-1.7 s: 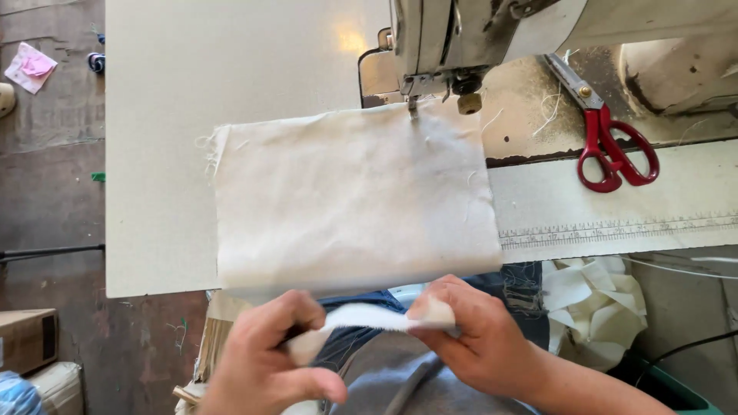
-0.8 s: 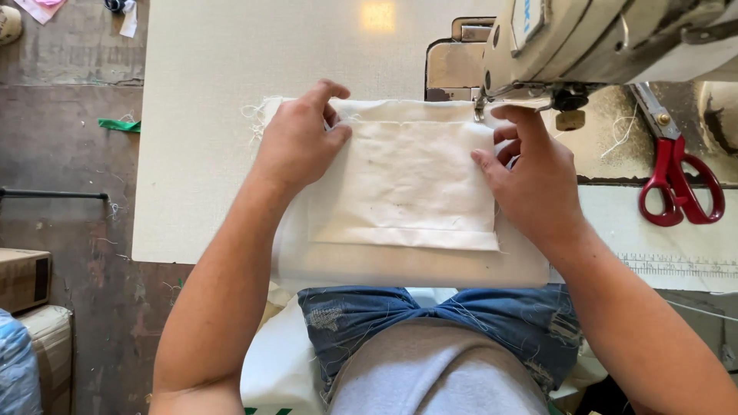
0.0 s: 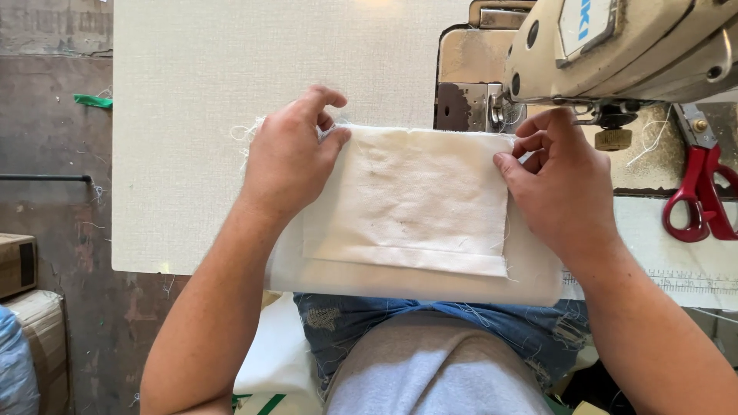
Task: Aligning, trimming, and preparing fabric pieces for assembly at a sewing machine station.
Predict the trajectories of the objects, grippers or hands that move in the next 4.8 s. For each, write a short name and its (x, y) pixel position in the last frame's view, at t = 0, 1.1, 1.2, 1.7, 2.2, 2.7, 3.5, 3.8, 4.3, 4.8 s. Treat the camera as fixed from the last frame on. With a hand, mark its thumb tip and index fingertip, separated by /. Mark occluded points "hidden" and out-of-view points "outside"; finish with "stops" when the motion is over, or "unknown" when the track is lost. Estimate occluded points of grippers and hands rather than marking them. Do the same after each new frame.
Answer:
small hemmed white fabric pocket piece: (415, 199) (391, 179) (390, 177) (386, 177) (379, 170) (410, 174) (393, 171) stops
large white fabric panel: (409, 277) (413, 264) (414, 264) (411, 262) (409, 258) (411, 257) (399, 251) (397, 253) (408, 250) (411, 246)
left hand: (343, 133)/(342, 108) (491, 213)/(498, 143) (491, 214)/(497, 141) (488, 216)/(494, 140) (487, 208)/(491, 129) (392, 207)/(393, 153) (278, 94)/(248, 51) (311, 183)/(291, 117) (85, 211)/(13, 211) (174, 174)/(169, 174)
right hand: (498, 161)/(524, 141) (512, 160)/(524, 105) (521, 142)/(533, 123) (513, 129)/(511, 123) (584, 100)/(590, 84) (485, 215)/(489, 178) (483, 220)/(488, 183) (484, 220)/(488, 183) (487, 217)/(491, 177) (492, 207)/(495, 170)

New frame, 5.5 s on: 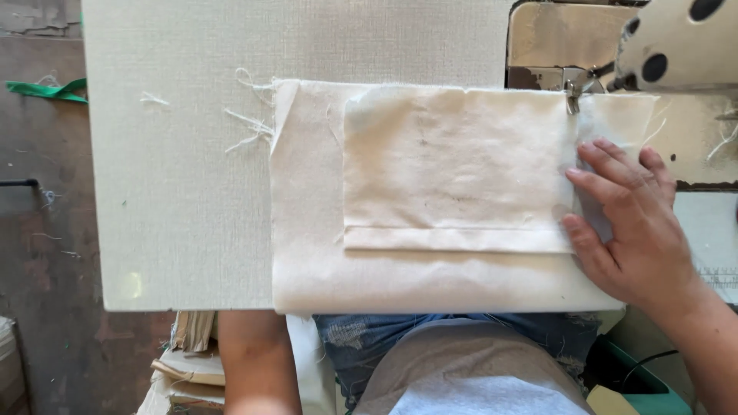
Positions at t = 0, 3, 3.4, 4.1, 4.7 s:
green ribbon strip: hidden (587, 364) (454, 320) (482, 322) (487, 334)
left hand: (171, 201)/(176, 205) outside/(482, 333) (469, 370)/(464, 357) (210, 408)/(247, 348) (467, 406)/(483, 402)
right hand: (569, 218)/(571, 177) (619, 311)/(574, 295) (478, 330)/(471, 323) (514, 356)/(505, 350) (500, 313)/(476, 328)

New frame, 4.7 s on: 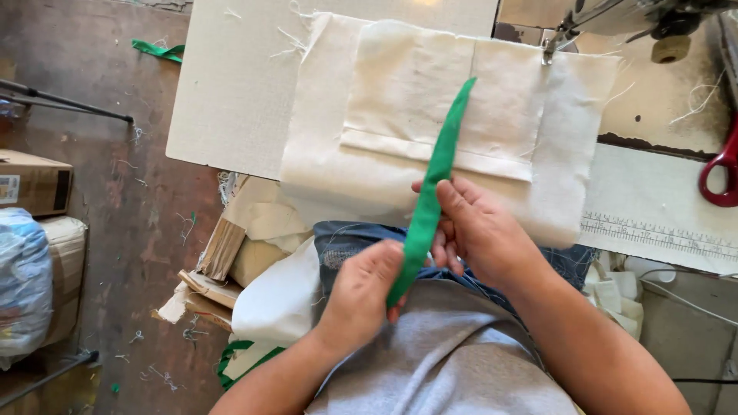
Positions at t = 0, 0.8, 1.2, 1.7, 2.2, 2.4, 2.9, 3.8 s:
green ribbon strip: (429, 207) (487, 229) (541, 241) (515, 249) (544, 246) (549, 244) (540, 244) (621, 350)
red-handled scissors: (723, 161) (723, 161) (723, 161) (723, 161) (723, 161) (723, 161) (727, 289) outside
left hand: (398, 250)/(418, 268) (461, 270)/(478, 222) (513, 280)/(500, 256) (517, 266)/(503, 268) (549, 251)/(527, 255) (550, 250)/(537, 247) (543, 243)/(530, 251) outside
right hand: (442, 189)/(425, 211) (644, 317)/(629, 314) (521, 263)/(501, 253) (518, 241)/(512, 235) (651, 217)/(652, 219) (736, 173)/outside (663, 338)/(670, 349) (685, 208)/(714, 212)

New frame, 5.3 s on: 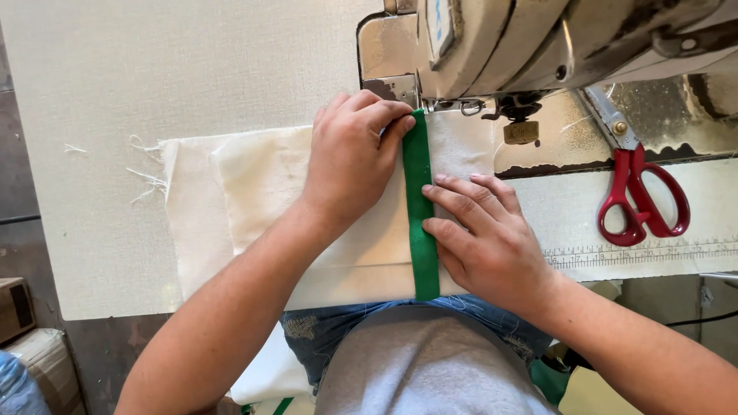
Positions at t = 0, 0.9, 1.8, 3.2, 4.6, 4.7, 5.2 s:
green ribbon strip: (420, 213) (422, 225) (426, 219) (424, 227) (422, 226) (424, 226) (429, 251)
left hand: (408, 118)/(411, 114) (411, 130)/(415, 133) (429, 188)/(422, 134) (432, 204)/(425, 131) (431, 212)/(416, 137) (433, 210)/(419, 135) (426, 197)/(425, 145)
right hand: (433, 229)/(427, 228) (437, 230)/(423, 209) (460, 84)/(459, 59) outside/(717, 211) outside/(726, 175) (651, 278)/(602, 275) (427, 351)/(404, 339)

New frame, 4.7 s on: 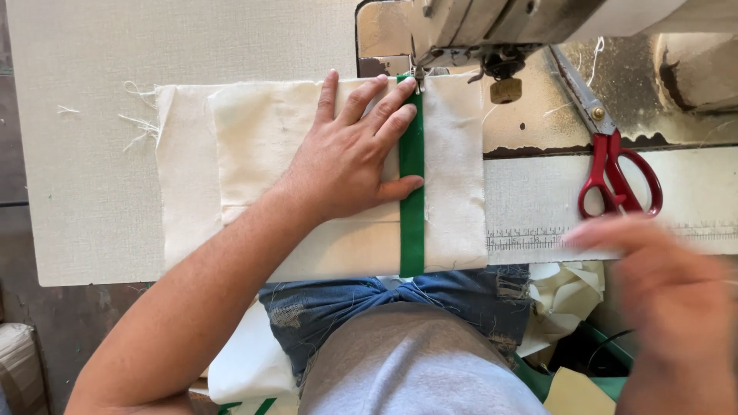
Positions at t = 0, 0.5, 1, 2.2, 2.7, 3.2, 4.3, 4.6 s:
small hemmed white fabric pocket piece: (294, 150) (300, 146) (305, 148) (298, 108) (308, 83) (304, 89) (306, 58) (306, 54)
large white fabric panel: (332, 233) (340, 239) (343, 239) (335, 204) (289, 175) (284, 182) (290, 154) (293, 149)
green ribbon strip: (412, 198) (416, 222) (424, 219) (417, 171) (417, 163) stops
left hand: (421, 182)/(410, 110) (415, 171)/(415, 120) (425, 189)/(417, 124) (420, 161)/(411, 86) (421, 177)/(415, 124) (421, 189)/(412, 129) (419, 193)/(415, 113) (422, 190)/(420, 117)
right hand: (623, 241)/(579, 243) (411, 319)/(389, 311) (424, 303)/(408, 307) (416, 227)/(419, 176) (453, 335)/(452, 269) (415, 252)/(418, 196) (456, 269)/(467, 229) (419, 262)/(423, 197)

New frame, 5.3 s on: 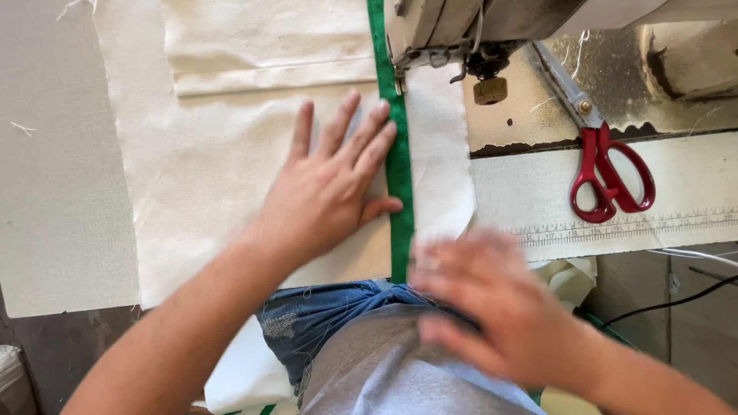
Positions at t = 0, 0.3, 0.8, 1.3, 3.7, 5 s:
small hemmed white fabric pocket piece: (274, 37) (268, 52) (268, 52) (268, 52) (268, 52) hidden
large white fabric panel: (277, 133) (278, 145) (279, 153) (281, 148) (277, 137) (277, 137)
green ribbon strip: (399, 156) (403, 176) (406, 187) (404, 177) (383, 190) (383, 190)
metal ruler: hidden hidden hidden hidden (594, 366) (390, 281)
left hand: (407, 206)/(397, 123) (404, 210)/(400, 134) (410, 230)/(402, 144) (409, 231)/(407, 148) (354, 333)/(333, 268) (388, 233)/(372, 185)
right hand: (424, 332)/(409, 285) (403, 307)/(389, 289) (460, 285)/(465, 272) (472, 250)/(490, 242) (601, 340)/(601, 329) unknown

